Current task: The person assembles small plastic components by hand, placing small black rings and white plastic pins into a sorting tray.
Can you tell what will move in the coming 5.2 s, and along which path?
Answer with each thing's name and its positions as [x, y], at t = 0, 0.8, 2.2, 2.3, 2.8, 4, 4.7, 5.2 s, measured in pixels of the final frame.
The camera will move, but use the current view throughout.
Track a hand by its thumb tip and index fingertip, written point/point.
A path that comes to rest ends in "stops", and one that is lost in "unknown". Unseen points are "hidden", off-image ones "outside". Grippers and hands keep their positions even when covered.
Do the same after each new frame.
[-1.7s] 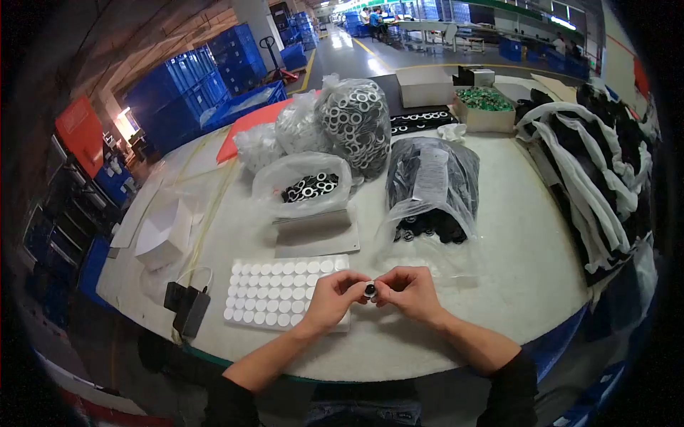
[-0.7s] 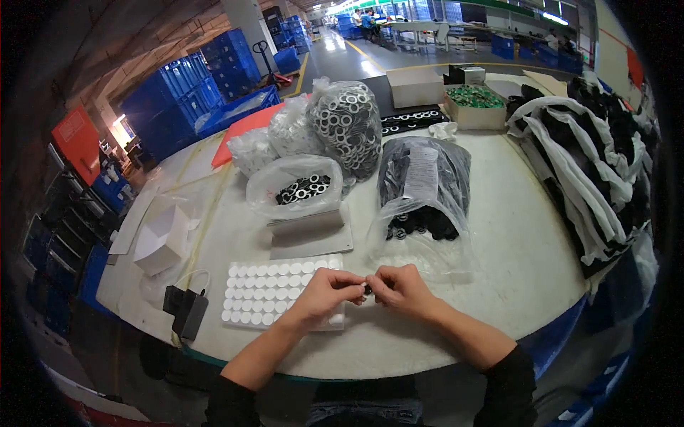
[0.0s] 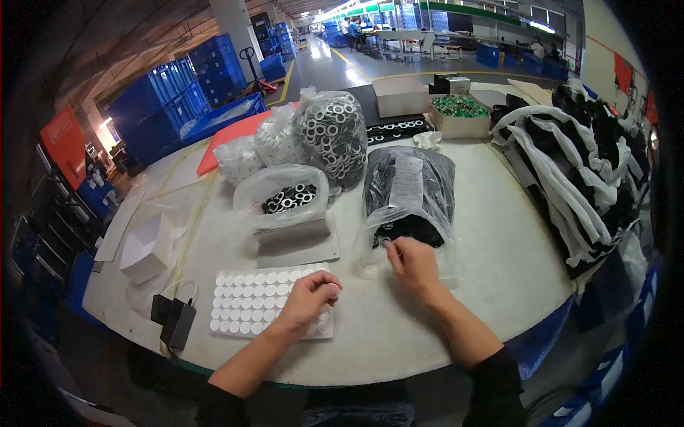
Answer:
small black disc with white ring: hidden [394, 244] [346, 290] [345, 291] [348, 294] [355, 291] [319, 248] hidden
left hand: [339, 289]/[343, 287] [290, 206]/[286, 199] [335, 304]/[336, 297] [337, 306]/[339, 298] [342, 300]/[344, 295] [349, 287]/[352, 291] [320, 246]/[320, 247] [279, 185]/[274, 182]
right hand: [386, 250]/[389, 253] [397, 250]/[398, 240] [356, 287]/[351, 292] [356, 289]/[349, 291] [355, 295]/[351, 293] [359, 288]/[361, 287] [399, 243]/[403, 239] [400, 244]/[402, 236]

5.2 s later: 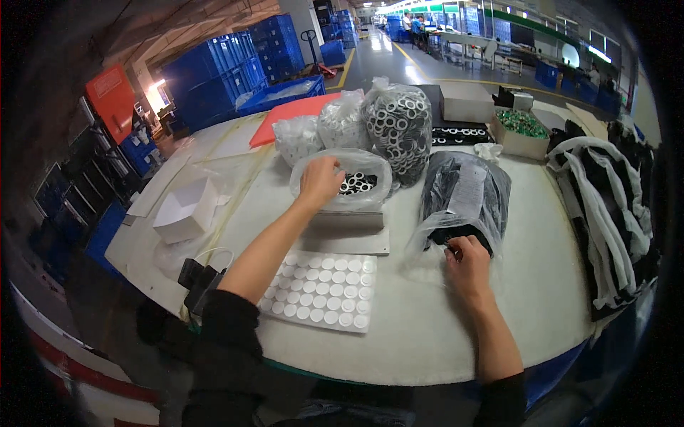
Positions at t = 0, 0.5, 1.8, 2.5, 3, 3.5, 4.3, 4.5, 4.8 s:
small black disc with white ring: [450, 248] [404, 283] [394, 283] [399, 293] [396, 299] [399, 288] [401, 284] [398, 296] [378, 292]
left hand: [340, 171]/[335, 167] [341, 288]/[340, 285] [387, 296]/[392, 289] [395, 291]/[395, 289] [393, 302]/[390, 297] [393, 289]/[397, 286] [396, 272]/[399, 278] [399, 280]/[400, 287] [381, 285]/[383, 286]
right hand: [449, 251]/[453, 244] [407, 287]/[409, 278] [403, 288]/[397, 280] [405, 291]/[402, 290] [400, 298]/[401, 302] [410, 285]/[409, 287] [409, 283]/[410, 290] [407, 289]/[409, 292] [438, 254]/[439, 255]

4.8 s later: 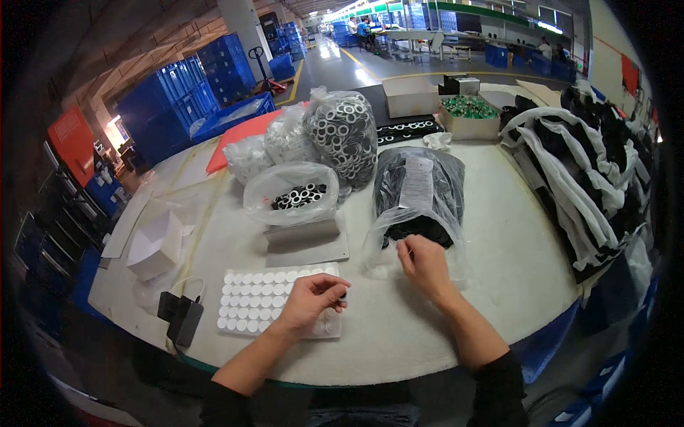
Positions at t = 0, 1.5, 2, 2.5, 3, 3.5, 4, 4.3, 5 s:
small black disc with white ring: hidden [381, 266] [364, 281] [359, 281] [357, 290] [362, 293] [358, 294] [363, 299] [366, 296]
left hand: [345, 289]/[347, 290] [316, 281]/[313, 280] [332, 282]/[329, 278] [359, 296]/[358, 288] [351, 290]/[353, 283] [356, 290]/[359, 282] [357, 293]/[357, 288] [359, 300]/[358, 293] [358, 289]/[362, 291]
right hand: [398, 249]/[400, 250] [384, 267]/[385, 264] [373, 278]/[369, 280] [370, 286]/[365, 281] [367, 288]/[364, 288] [368, 291]/[368, 294] [368, 295]/[367, 289] [370, 299]/[370, 294] [366, 283]/[367, 287]

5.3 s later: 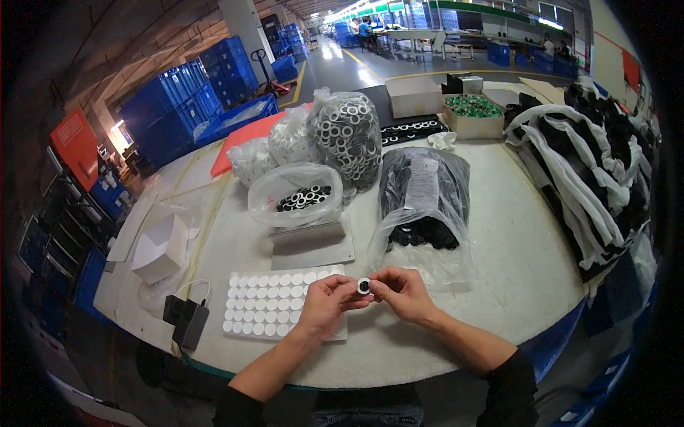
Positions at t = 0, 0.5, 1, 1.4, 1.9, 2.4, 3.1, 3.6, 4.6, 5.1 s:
small black disc with white ring: [364, 286] [368, 290] [316, 244] hidden hidden hidden hidden hidden hidden hidden
small black disc with white ring: hidden hidden hidden hidden [369, 287] [361, 296] [354, 307] [352, 311] [356, 295] [341, 298]
left hand: [352, 280]/[359, 283] [369, 292]/[369, 291] [319, 245]/[317, 242] [283, 197]/[280, 190] [312, 337]/[309, 334] [307, 345]/[307, 342] [303, 342]/[307, 335] [296, 323]/[297, 321] [350, 296]/[350, 293] [336, 292]/[336, 287]
right hand: [372, 283]/[369, 284] [374, 285]/[376, 289] [403, 243]/[406, 238] [409, 241]/[407, 233] [375, 288]/[375, 283] [367, 297]/[366, 288] [361, 310]/[360, 302] [359, 315]/[356, 309] [366, 297]/[362, 294] [353, 298]/[355, 298]

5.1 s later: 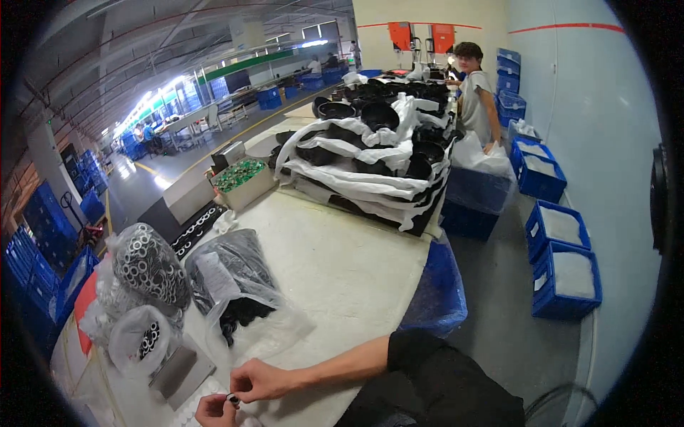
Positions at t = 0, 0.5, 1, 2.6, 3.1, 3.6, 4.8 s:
small black disc with white ring: [233, 400] [229, 399] [240, 386] [234, 377] [238, 378] [239, 374] [233, 380]
left hand: [228, 398]/[225, 395] [228, 401]/[228, 399] [241, 391]/[242, 386] [226, 378]/[231, 376] [229, 379]/[232, 375] [235, 380]/[235, 373] [230, 385]/[228, 380]
right hand: [237, 395]/[239, 394] [234, 399]/[235, 395] [245, 387]/[247, 389] [238, 372]/[240, 373] [237, 368]/[242, 371] [241, 371]/[242, 366] [240, 376]/[240, 379]

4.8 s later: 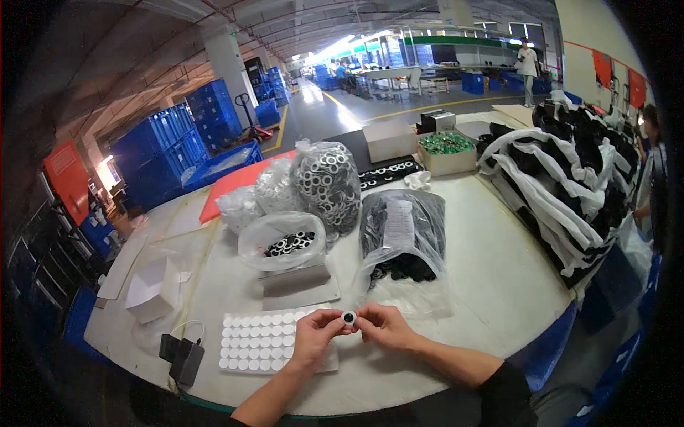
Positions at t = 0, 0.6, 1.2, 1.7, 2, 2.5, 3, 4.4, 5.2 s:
small black disc with white ring: hidden hidden hidden hidden hidden [384, 293] [391, 297] [343, 334] [342, 333]
left hand: [342, 319]/[343, 314] [349, 326]/[347, 320] [271, 233]/[267, 233] [284, 273]/[278, 250] [263, 333]/[263, 323] [275, 356]/[274, 352] [282, 364]/[280, 359] [299, 336]/[300, 334] [336, 334]/[336, 329]
right hand: [357, 318]/[354, 320] [355, 327]/[357, 326] [388, 283]/[393, 283] [375, 284]/[373, 273] [385, 291]/[382, 281] [388, 299]/[385, 291] [395, 301]/[392, 294] [352, 336]/[351, 333] [351, 334]/[347, 332]

